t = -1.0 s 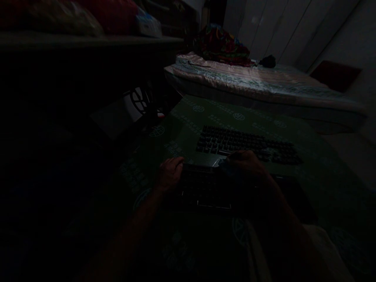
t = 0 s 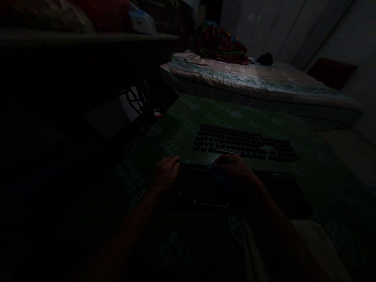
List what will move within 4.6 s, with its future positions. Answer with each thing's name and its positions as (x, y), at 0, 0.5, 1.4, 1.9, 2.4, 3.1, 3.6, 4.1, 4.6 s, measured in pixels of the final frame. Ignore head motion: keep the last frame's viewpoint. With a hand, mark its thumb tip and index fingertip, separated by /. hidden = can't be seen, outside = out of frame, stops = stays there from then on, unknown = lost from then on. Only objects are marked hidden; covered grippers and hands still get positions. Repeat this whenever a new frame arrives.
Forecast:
small blue cleaning cloth: (217, 169) (221, 169) (218, 170) (222, 170) (222, 169) (218, 171) (229, 172) (218, 174) (216, 174)
left hand: (179, 163)/(183, 160) (179, 163)/(182, 160) (179, 163)/(182, 160) (179, 163)/(182, 160) (179, 162)/(182, 159) (179, 163)/(182, 159) (179, 163)/(182, 159) (201, 173)/(202, 163) (212, 175)/(211, 165)
right hand: (216, 165)/(215, 167) (218, 164)/(218, 168) (218, 165)/(218, 168) (220, 164)/(220, 167) (222, 164)/(222, 168) (220, 166)/(219, 169) (225, 167)/(224, 169) (219, 166)/(218, 166) (215, 165)/(214, 166)

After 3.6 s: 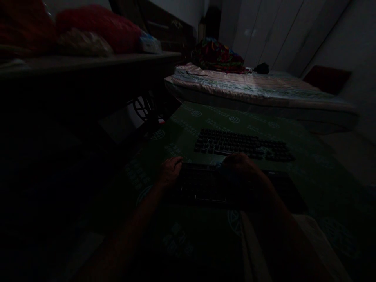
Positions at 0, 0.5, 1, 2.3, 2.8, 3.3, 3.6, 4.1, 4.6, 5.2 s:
small blue cleaning cloth: (227, 170) (216, 171) (214, 171) (221, 172) (233, 168) (224, 169) (228, 170) (226, 171) (223, 171) (222, 170)
left hand: (180, 163)/(184, 160) (200, 170)/(201, 162) (210, 172)/(209, 164) (221, 168)/(216, 167) (199, 155)/(198, 154) (187, 158)/(187, 160) stops
right hand: (222, 165)/(222, 168) (216, 163)/(216, 164) (213, 162)/(212, 164) (219, 168)/(219, 166) (229, 164)/(230, 166) (220, 167)/(221, 171) (223, 169)/(225, 170) (222, 167)/(225, 170) (220, 167)/(223, 170) (220, 166)/(222, 169)

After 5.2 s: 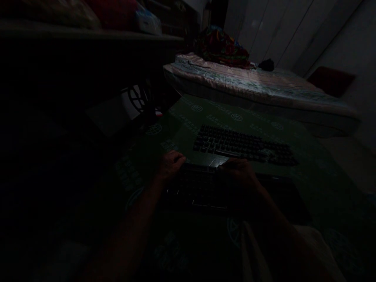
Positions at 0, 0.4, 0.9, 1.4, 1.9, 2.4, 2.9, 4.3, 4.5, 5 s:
small blue cleaning cloth: (224, 174) (221, 174) (220, 174) (219, 174) (220, 173) (226, 175) (229, 175) (232, 175) (232, 175) (237, 174)
left hand: (185, 158)/(185, 161) (185, 158)/(185, 161) (185, 158)/(185, 161) (185, 157)/(185, 161) (185, 157)/(185, 160) (188, 158)/(185, 161) (192, 163)/(187, 163) stops
right hand: (221, 169)/(223, 172) (218, 170)/(219, 174) (216, 170)/(217, 172) (213, 170)/(214, 173) (214, 169)/(215, 171) (220, 169)/(221, 172) (225, 168)/(225, 171) (230, 168)/(229, 170) (228, 168)/(227, 171) (233, 168)/(232, 170)

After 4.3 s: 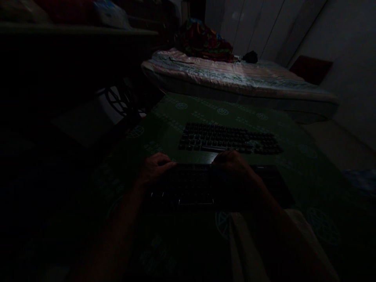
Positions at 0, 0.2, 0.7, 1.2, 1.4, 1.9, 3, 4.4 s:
small blue cleaning cloth: (219, 171) (218, 171) (223, 170) (225, 171) (226, 171) (225, 171) (219, 171) (227, 169)

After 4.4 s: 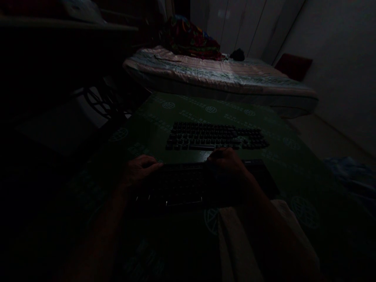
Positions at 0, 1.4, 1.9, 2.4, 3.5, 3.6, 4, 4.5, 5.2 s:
small blue cleaning cloth: (214, 168) (220, 165) (221, 167) (220, 167) (229, 170) (230, 170) (231, 169) (233, 168) (237, 168)
right hand: (209, 160)/(209, 163) (214, 158)/(216, 159) (215, 158)/(217, 159) (216, 159)/(217, 160) (223, 159)/(224, 161) (223, 160)/(224, 161) (224, 160)/(226, 162) (226, 159)/(227, 160) (229, 159)/(231, 161)

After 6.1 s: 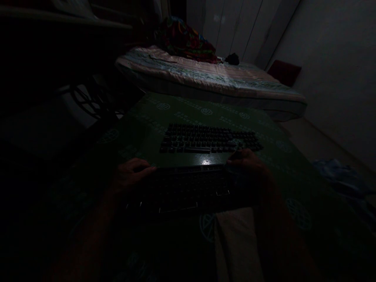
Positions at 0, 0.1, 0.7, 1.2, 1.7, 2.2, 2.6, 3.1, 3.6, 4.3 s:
small blue cleaning cloth: (235, 172) (236, 170) (237, 172) (238, 171) (241, 171) (247, 170) (248, 170) (242, 171) (242, 171) (250, 174)
right hand: (228, 162)/(230, 164) (229, 161)/(231, 163) (230, 162)/(231, 163) (232, 162)/(233, 164) (234, 161)/(235, 163) (238, 161)/(239, 162) (239, 160)/(240, 162) (236, 160)/(237, 162) (237, 163)/(238, 163) (240, 163)/(242, 163)

